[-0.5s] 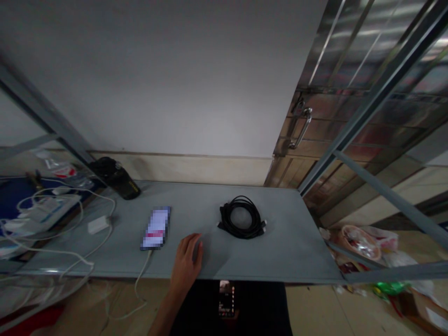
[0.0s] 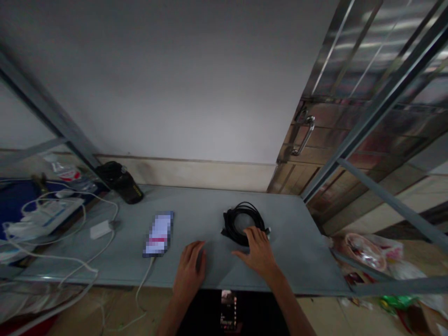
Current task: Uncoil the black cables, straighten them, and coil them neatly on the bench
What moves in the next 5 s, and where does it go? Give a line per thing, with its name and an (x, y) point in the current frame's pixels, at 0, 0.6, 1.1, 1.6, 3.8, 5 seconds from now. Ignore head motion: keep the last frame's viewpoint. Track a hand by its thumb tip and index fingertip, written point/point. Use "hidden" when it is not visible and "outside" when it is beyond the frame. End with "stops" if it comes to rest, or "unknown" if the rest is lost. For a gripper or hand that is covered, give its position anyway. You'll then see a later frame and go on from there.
black HDMI cable: hidden hidden (279, 213) (298, 199) (247, 271) (251, 272)
left hand: (203, 252)/(206, 242) (204, 252)/(206, 244) (204, 253)/(206, 247) (203, 257)/(207, 250) (189, 301)/(194, 296) (221, 291)/(219, 277)
right hand: (232, 248)/(241, 232) (268, 238)/(272, 232) (281, 219)/(280, 224) (306, 200)/(298, 204) (299, 283)/(283, 276) (311, 284)/(295, 271)

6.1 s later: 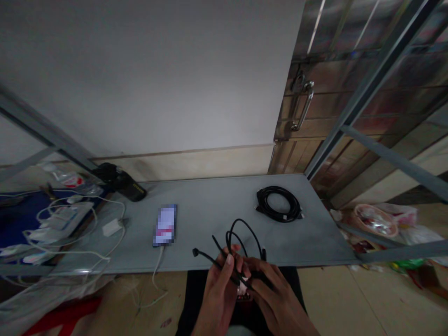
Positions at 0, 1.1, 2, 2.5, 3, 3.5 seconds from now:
black HDMI cable: (238, 250) (242, 253) (213, 225) (211, 212) stops
left hand: (232, 256)/(239, 251) (221, 261)/(232, 288) (205, 227)/(199, 237) (199, 230)/(195, 225) (209, 237)/(208, 230) (209, 235)/(211, 225)
right hand: (259, 287)/(242, 280) (256, 281)/(252, 268) (234, 243)/(233, 238) (282, 248)/(280, 249) (281, 236)/(282, 237) (281, 235)/(281, 235)

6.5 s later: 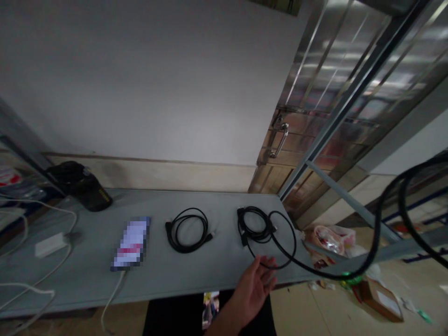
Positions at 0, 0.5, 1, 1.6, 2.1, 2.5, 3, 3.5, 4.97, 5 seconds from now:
black HDMI cable: (343, 276) (281, 261) (240, 270) (225, 267) (233, 258) (231, 263) (220, 255) (190, 227) hidden hidden
left hand: (260, 258)/(266, 262) (214, 257)/(224, 261) (131, 265)/(145, 261) (219, 261)/(222, 258) (226, 255)/(233, 264) (207, 256)/(214, 274) (206, 259)/(197, 249) (177, 231)/(163, 223) (185, 256)/(186, 248) (185, 256)/(186, 248)

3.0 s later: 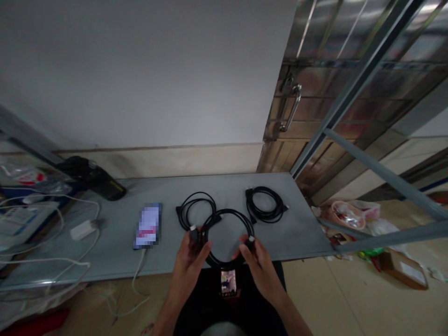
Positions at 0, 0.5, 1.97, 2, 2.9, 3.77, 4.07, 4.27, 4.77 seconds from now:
black HDMI cable: (226, 237) (197, 211) hidden hidden hidden hidden hidden hidden hidden
black HDMI cable: hidden hidden hidden hidden (296, 231) (238, 233) (246, 258) (244, 239) (246, 248)
left hand: (212, 241)/(204, 231) (185, 215)/(172, 208) (195, 237)/(194, 230) (195, 237)/(194, 230) (239, 287)/(230, 246) (157, 252)/(169, 240) (127, 252)/(144, 240) (121, 252)/(140, 240) (161, 249)/(177, 241)
right hand: (242, 244)/(239, 241) (206, 213)/(209, 206) (260, 223)/(259, 218) (259, 223)/(258, 219) (306, 247)/(295, 255) (326, 245)/(311, 238) (369, 255)/(356, 251) (384, 260)/(370, 257) (355, 255)/(341, 255)

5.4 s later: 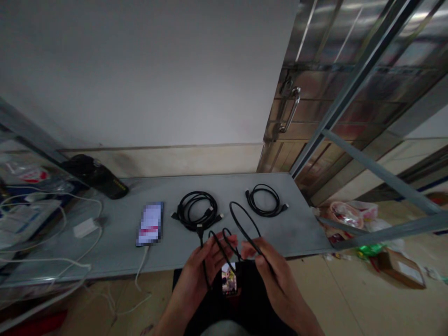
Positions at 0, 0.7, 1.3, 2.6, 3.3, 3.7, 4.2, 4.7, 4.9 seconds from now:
black HDMI cable: (232, 243) (234, 233) (227, 222) (200, 210) hidden hidden hidden hidden hidden
left hand: (215, 238)/(227, 236) (228, 222)/(235, 217) (210, 211)/(221, 210) (207, 224)/(203, 209) (205, 224)/(207, 211) (210, 225)/(208, 211) (205, 224)/(204, 214) stops
right hand: (256, 258)/(241, 249) (236, 258)/(230, 244) (211, 261)/(217, 248) (220, 218)/(213, 203) (237, 211)/(238, 200) (256, 209)/(259, 207) (258, 208)/(259, 210) stops

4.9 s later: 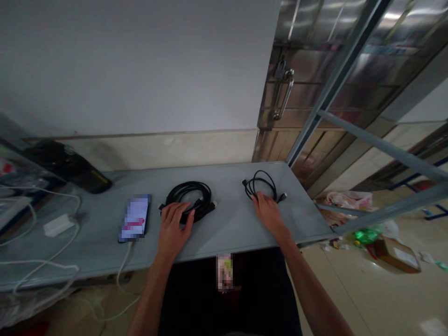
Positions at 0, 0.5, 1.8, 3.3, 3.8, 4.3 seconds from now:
black HDMI cable: (262, 187) (260, 189) (240, 213) (240, 232) (219, 246) (224, 232)
left hand: (192, 213)/(191, 205) (191, 214)/(188, 204) (167, 225)/(177, 223) (155, 244)/(163, 234) (194, 237)/(206, 231) (215, 215)/(226, 209)
right hand: (252, 197)/(254, 200) (251, 198)/(254, 202) (311, 214)/(313, 232) (360, 243)/(350, 241) (274, 270)/(261, 254) (236, 247)/(228, 243)

